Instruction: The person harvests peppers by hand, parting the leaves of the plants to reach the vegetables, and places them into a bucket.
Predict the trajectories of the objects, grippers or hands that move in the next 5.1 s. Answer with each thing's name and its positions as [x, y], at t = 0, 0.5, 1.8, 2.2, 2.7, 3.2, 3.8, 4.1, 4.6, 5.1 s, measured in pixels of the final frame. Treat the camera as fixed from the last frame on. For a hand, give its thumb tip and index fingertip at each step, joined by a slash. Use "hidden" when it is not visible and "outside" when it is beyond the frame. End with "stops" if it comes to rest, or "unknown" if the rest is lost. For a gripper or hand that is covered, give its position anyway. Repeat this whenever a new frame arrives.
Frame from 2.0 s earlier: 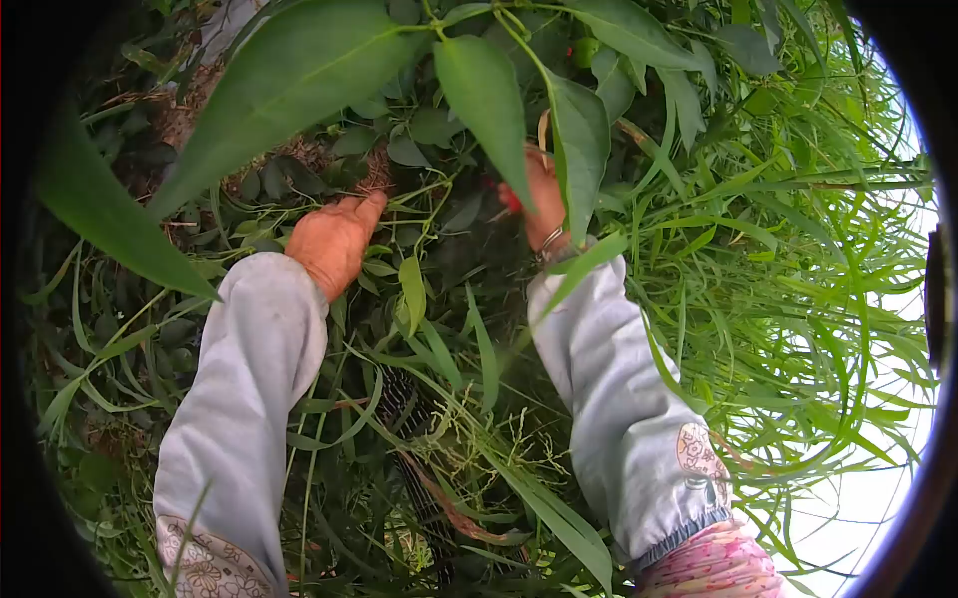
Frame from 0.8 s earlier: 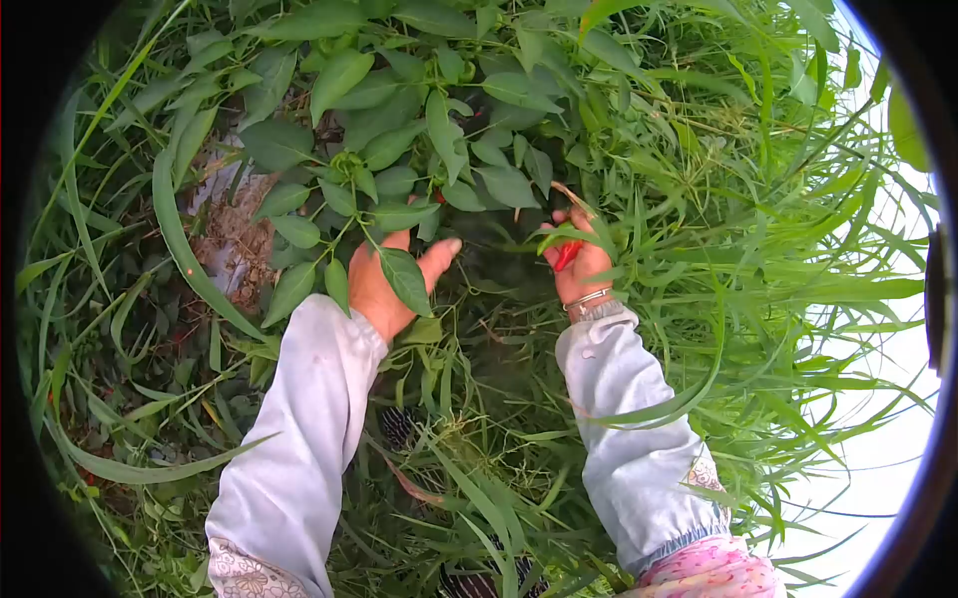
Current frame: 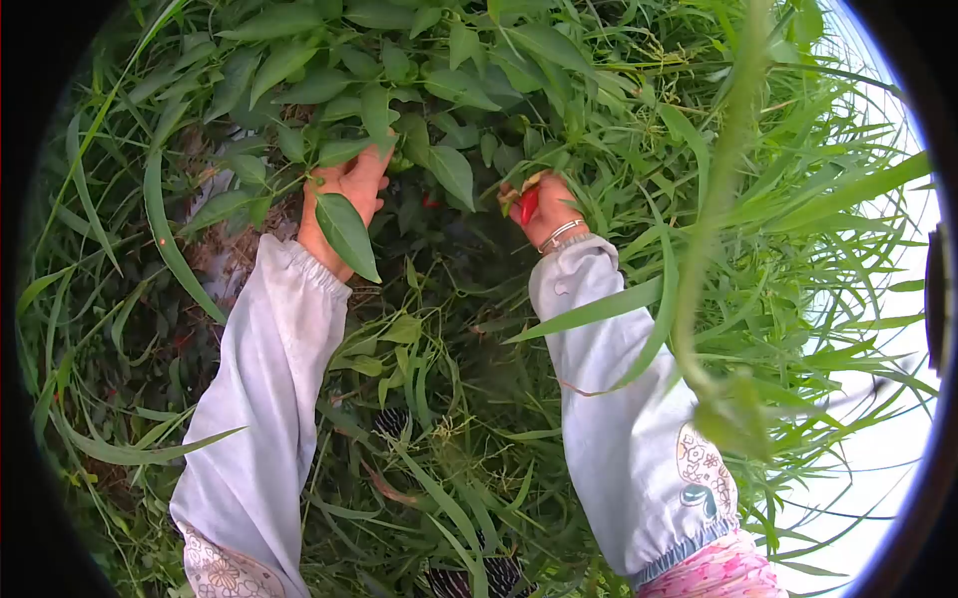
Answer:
bunch of red and green peppers: [525, 203] [558, 191] [565, 202] [563, 215] [570, 184] [547, 230] [485, 278] [420, 271] [339, 280] [339, 272]
single green pepper: hidden hidden hidden hidden hidden hidden [434, 209] [381, 255] hidden hidden
left hand: [393, 131]/[380, 140] [403, 246]/[388, 237] [495, 160]/[486, 148] [463, 224]/[451, 153] [430, 130]/[432, 111] [450, 111]/[443, 107] [446, 156]/[450, 173] [415, 245]/[399, 240] [366, 294]/[343, 258] [348, 275]/[341, 246]
right hand: [538, 164]/[526, 167] [580, 152]/[568, 152] [570, 166]/[549, 161] [572, 181]/[549, 173] [587, 151]/[564, 134] [564, 202]/[536, 186] [500, 238]/[474, 230] [444, 229]/[428, 219] [403, 234]/[357, 247] [365, 253]/[363, 242]

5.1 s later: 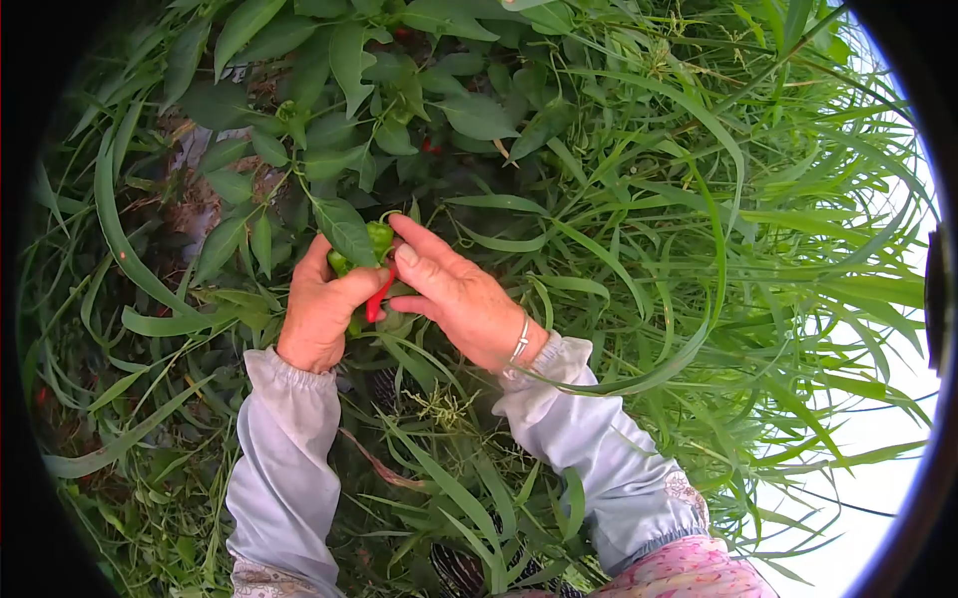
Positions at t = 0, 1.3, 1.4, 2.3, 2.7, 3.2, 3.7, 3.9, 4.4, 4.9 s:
bunch of red and green peppers: [370, 263] [468, 272] [463, 272] [447, 274] [443, 276] [439, 280] [454, 286] [465, 290] [447, 286] [429, 283]
bunch of small green peppers: hidden hidden hidden [619, 206] [617, 218] [615, 236] hidden hidden hidden hidden
left hand: [383, 270]/[369, 231] [484, 289]/[475, 262] [478, 291]/[471, 265] [459, 283]/[449, 256] [452, 287]/[446, 259] [448, 288]/[442, 259] [454, 307]/[460, 274] [456, 306]/[467, 255] [430, 307]/[449, 274] [424, 291]/[437, 264]
right hand: [412, 249]/[397, 229] [538, 162]/[535, 145] [540, 165]/[534, 154] [616, 180]/[618, 175] [600, 135]/[604, 134] [614, 209]/[611, 185] [516, 256]/[520, 247] [483, 276]/[482, 254] [466, 315]/[458, 302] [457, 280]/[449, 257]

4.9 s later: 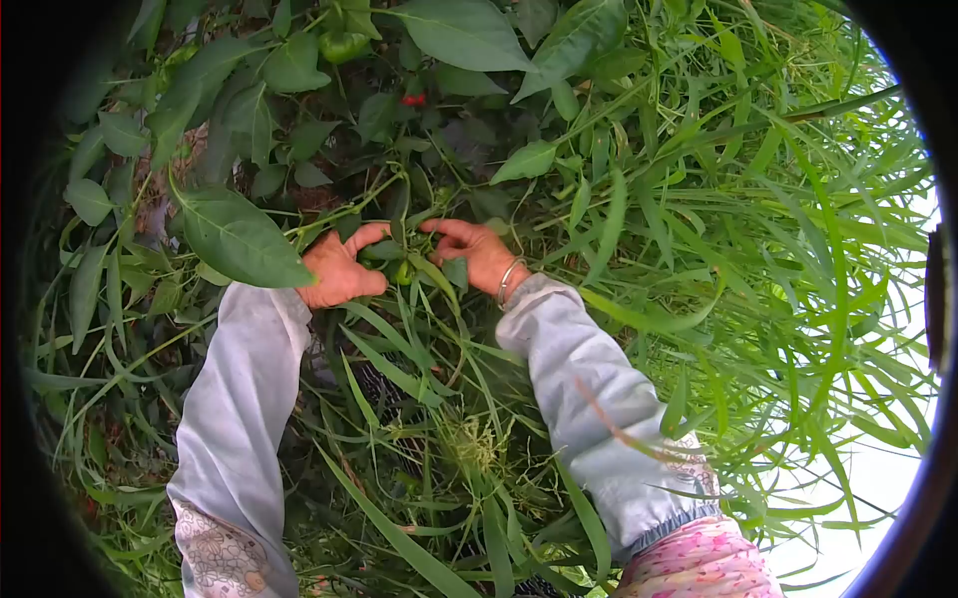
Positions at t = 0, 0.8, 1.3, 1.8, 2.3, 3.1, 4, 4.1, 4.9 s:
bunch of small green peppers: hidden [504, 273] hidden hidden hidden [470, 303] [487, 258] [486, 267] [500, 294]
left hand: [385, 280]/[402, 244] [377, 282]/[395, 248] [388, 291]/[405, 258] [389, 303]/[405, 270] [384, 286]/[393, 245] [371, 286]/[393, 253] [395, 272]/[414, 243] [393, 274]/[411, 244] [381, 323]/[373, 316]
right hand: [432, 259]/[422, 232] [498, 253]/[480, 227] [467, 198]/[454, 174] [449, 227]/[434, 198] [444, 221]/[439, 193] [470, 292]/[438, 282] [496, 228]/[490, 226] [488, 238]/[479, 233] [486, 263]/[467, 261]

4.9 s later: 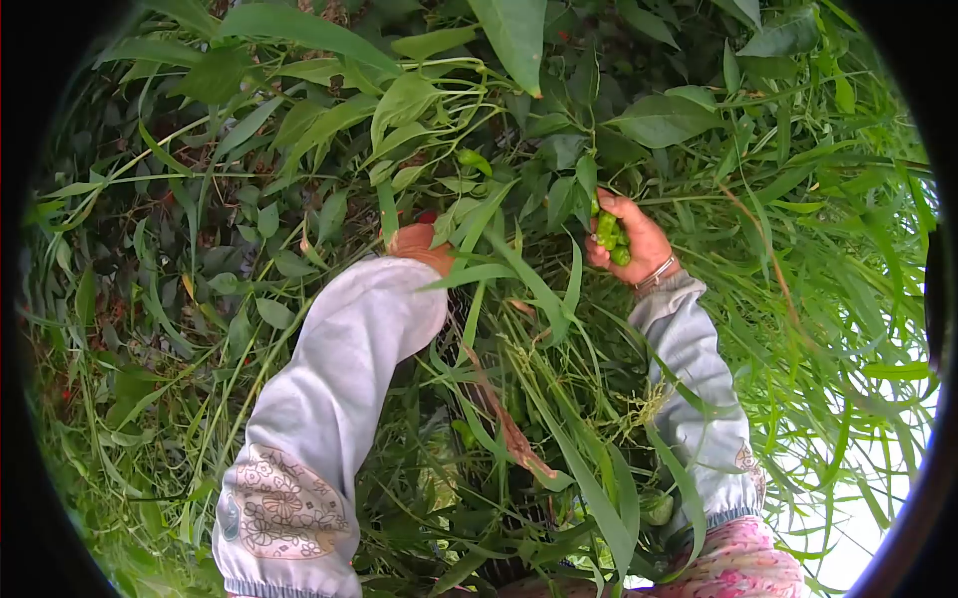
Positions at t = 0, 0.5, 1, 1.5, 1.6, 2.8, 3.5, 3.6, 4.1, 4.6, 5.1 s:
bunch of red and green peppers: hidden hidden hidden [229, 554] outside hidden hidden hidden hidden hidden hidden
bunch of small green peppers: [611, 236] [607, 242] [561, 296] [327, 592] outside hidden hidden hidden hidden hidden hidden
left hand: [452, 246]/[443, 237] [461, 235]/[451, 218] [460, 286]/[456, 259] [231, 575]/[208, 510] outside/[203, 567] [357, 572]/[345, 564] outside outside [613, 367]/[620, 350] [640, 192]/[663, 154] [599, 311]/[609, 300]
right hand: [606, 197]/[581, 192] [603, 201]/[584, 195] [574, 261]/[551, 234] outside/[227, 506] outside/[198, 570] outside [456, 362]/[467, 354] [638, 148]/[629, 136] [732, 259]/[726, 231] [633, 345]/[627, 317] [668, 268]/[659, 263]

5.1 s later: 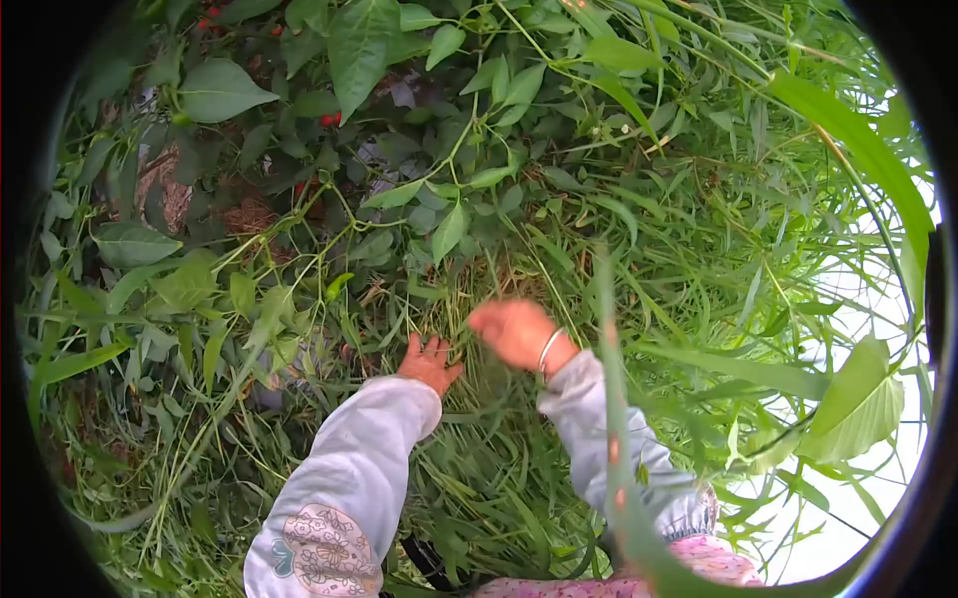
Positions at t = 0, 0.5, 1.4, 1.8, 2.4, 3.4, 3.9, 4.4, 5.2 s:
left hand: [443, 379]/[461, 362] [437, 383]/[463, 364] [366, 307]/[383, 257] [354, 354]/[355, 330] [396, 320]/[393, 289] [401, 310]/[411, 284] [405, 349]/[406, 331] [185, 259]/[171, 216] [181, 198]/[162, 153]
right hand: [485, 326]/[478, 321] [465, 183]/[464, 178] [396, 311]/[384, 272] [387, 319]/[374, 307] [405, 341]/[409, 340] [399, 320]/[393, 296] [411, 321]/[400, 291] [444, 284]/[427, 257] [154, 72]/[173, 48]

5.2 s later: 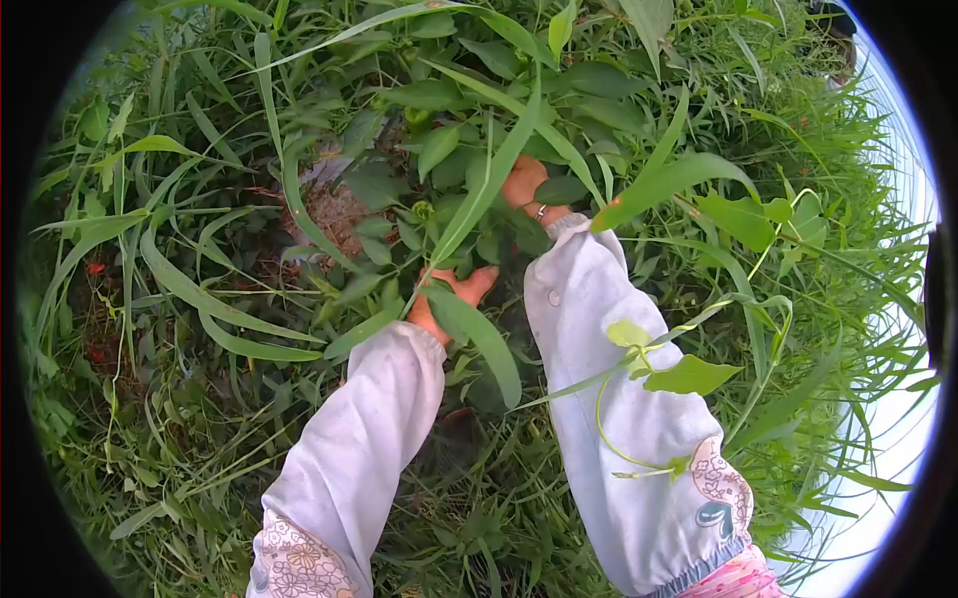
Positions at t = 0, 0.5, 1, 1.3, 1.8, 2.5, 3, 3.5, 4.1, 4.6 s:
bunch of long green peppers: hidden hidden hidden [503, 396] [363, 395] [514, 361] [514, 380] [498, 313] [491, 325] [486, 334]
left hand: [488, 265]/[477, 229] [510, 272]/[512, 255] [505, 295]/[510, 306] [512, 351]/[518, 371] [344, 352]/[382, 339] [499, 370]/[517, 350] [527, 396]/[523, 378] [508, 294]/[516, 291] [474, 365]/[476, 358] [454, 382]/[463, 374]
right hand: [474, 167]/[475, 154] [496, 225]/[500, 207] [499, 266]/[501, 249] [501, 234]/[504, 222] [554, 258]/[552, 250] [553, 322]/[541, 311] [565, 282]/[547, 271] [578, 279]/[570, 259] [547, 262]/[537, 246] [535, 287]/[524, 270]

